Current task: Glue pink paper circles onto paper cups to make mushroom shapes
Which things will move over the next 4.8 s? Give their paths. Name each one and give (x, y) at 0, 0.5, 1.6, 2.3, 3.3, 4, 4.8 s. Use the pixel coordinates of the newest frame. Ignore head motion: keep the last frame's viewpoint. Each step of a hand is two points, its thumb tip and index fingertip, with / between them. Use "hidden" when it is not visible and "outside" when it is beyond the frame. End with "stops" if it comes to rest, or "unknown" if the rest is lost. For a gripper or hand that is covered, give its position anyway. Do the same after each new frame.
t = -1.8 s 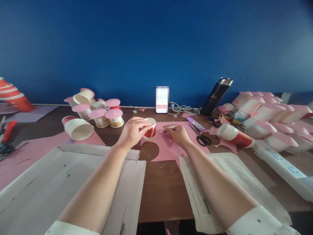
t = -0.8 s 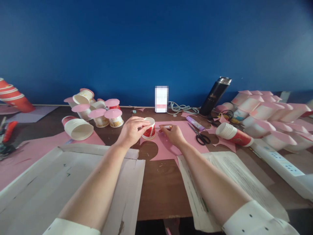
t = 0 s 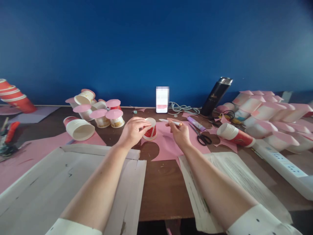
white marker pen: (171, 122) (174, 119) (171, 123) (169, 124) (166, 121) (161, 117) (151, 114)
right hand: (170, 120)/(167, 121) (173, 119)/(172, 113) (165, 122)/(165, 129) (164, 124)/(163, 131) (161, 120)/(162, 125) (155, 118)/(158, 121) (146, 121)/(149, 119)

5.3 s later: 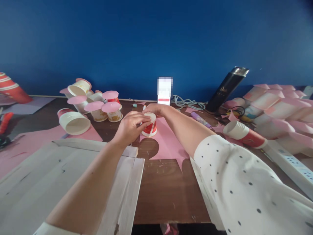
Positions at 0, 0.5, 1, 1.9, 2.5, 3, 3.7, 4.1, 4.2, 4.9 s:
red and white paper cup: (150, 125) (149, 125) (150, 125) (131, 112) (136, 117) (149, 121) (151, 124) stops
white marker pen: (145, 108) (140, 109) (164, 95) (172, 119) (168, 119) (170, 118) stops
left hand: (150, 123)/(152, 120) (150, 122)/(152, 121) (150, 123)/(152, 121) (131, 114)/(132, 109) (134, 116)/(136, 112) (148, 116)/(150, 115) (152, 121)/(155, 121) stops
right hand: (141, 117)/(145, 115) (139, 119)/(140, 116) (159, 98)/(158, 95) (169, 120)/(167, 111) (166, 118)/(164, 113) (167, 118)/(165, 115) (168, 118)/(166, 115) (167, 118)/(165, 115) (167, 118)/(165, 115) (167, 118)/(163, 118)

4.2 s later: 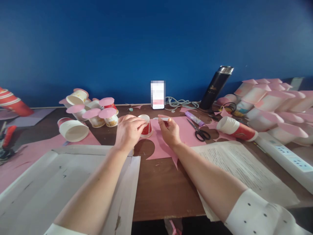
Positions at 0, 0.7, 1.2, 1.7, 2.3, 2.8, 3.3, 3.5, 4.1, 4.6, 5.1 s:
white marker pen: (162, 119) (164, 119) (162, 121) (163, 121) (162, 118) (161, 118) (160, 117) (158, 116) (154, 114) (153, 113) (150, 111)
right hand: (160, 119)/(159, 117) (160, 119)/(157, 120) (158, 121)/(158, 127) (158, 121)/(162, 130) (157, 119)/(159, 126) (157, 119)/(159, 125) (156, 118)/(157, 124) (154, 118)/(156, 123) (149, 117)/(150, 120) (145, 117)/(150, 119) (143, 119)/(147, 118)

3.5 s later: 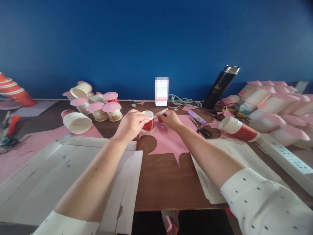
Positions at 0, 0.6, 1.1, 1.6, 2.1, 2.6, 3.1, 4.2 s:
white marker pen: (161, 113) (158, 111) (156, 109) (154, 107) (151, 107) (146, 106) (141, 106) (137, 104)
right hand: (157, 114)/(159, 120) (152, 113)/(153, 117) (149, 113)/(153, 115) (146, 114)/(151, 114) (145, 114)/(148, 113) (142, 114)/(145, 112) (139, 116)/(144, 113) (134, 111)/(138, 112)

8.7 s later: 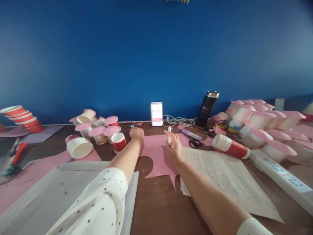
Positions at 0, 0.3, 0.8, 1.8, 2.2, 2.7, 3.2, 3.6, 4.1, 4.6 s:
white marker pen: (170, 135) (168, 135) (165, 142) (172, 139) (150, 131) (157, 130) hidden hidden hidden hidden
small orange marker cap: hidden hidden (149, 136) (158, 138) (143, 136) hidden hidden hidden hidden hidden
pink paper sheet with circular cutout: (159, 153) (159, 153) (159, 153) (159, 153) (159, 153) (159, 153) (161, 141) (164, 124) (159, 132) (158, 145)
black-handled scissors: (193, 142) (193, 142) (193, 142) (193, 142) (192, 142) (191, 141) (185, 128) (192, 128) (186, 127) (188, 129)
left hand: (145, 139)/(142, 135) (148, 132)/(148, 128) (147, 134)/(147, 133) (156, 137)/(156, 137) (148, 132)/(144, 133) (157, 136)/(155, 132) unknown
right hand: (168, 139)/(165, 132) (167, 138)/(164, 130) (165, 143)/(162, 138) (165, 137)/(161, 140) (190, 139)/(188, 134) (192, 142)/(193, 137) (184, 130)/(182, 126) (192, 128)/(188, 126) (185, 133)/(181, 126) (190, 127)/(185, 129)

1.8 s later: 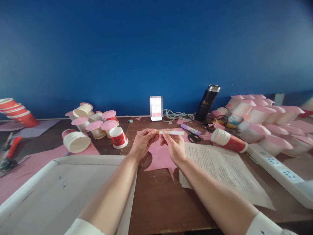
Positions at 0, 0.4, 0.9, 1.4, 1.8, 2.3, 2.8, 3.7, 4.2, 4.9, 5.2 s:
white marker pen: (172, 133) (149, 125) (156, 124) hidden hidden hidden hidden hidden hidden hidden hidden
small orange marker cap: (157, 132) (142, 131) hidden hidden hidden hidden hidden hidden hidden hidden hidden
pink paper sheet with circular cutout: (161, 149) (161, 149) (161, 149) (163, 135) (165, 114) (160, 122) (157, 137) (146, 128) (149, 132) (143, 126) (142, 124)
black-handled scissors: (192, 136) (191, 136) (190, 135) (184, 122) (192, 122) (186, 121) (189, 123) (178, 134) (176, 139) (173, 140) (172, 140)
left hand: (156, 131)/(155, 131) (147, 126)/(143, 127) (156, 130)/(154, 127) unknown
right hand: (164, 131)/(160, 134) (189, 133)/(187, 128) (191, 137)/(192, 131) (184, 125)/(181, 121) (192, 122)/(188, 120) (184, 127)/(181, 120) (189, 121)/(185, 123) (177, 137)/(173, 135) (174, 140)/(170, 138) (170, 142)/(166, 139) (169, 142)/(166, 140)

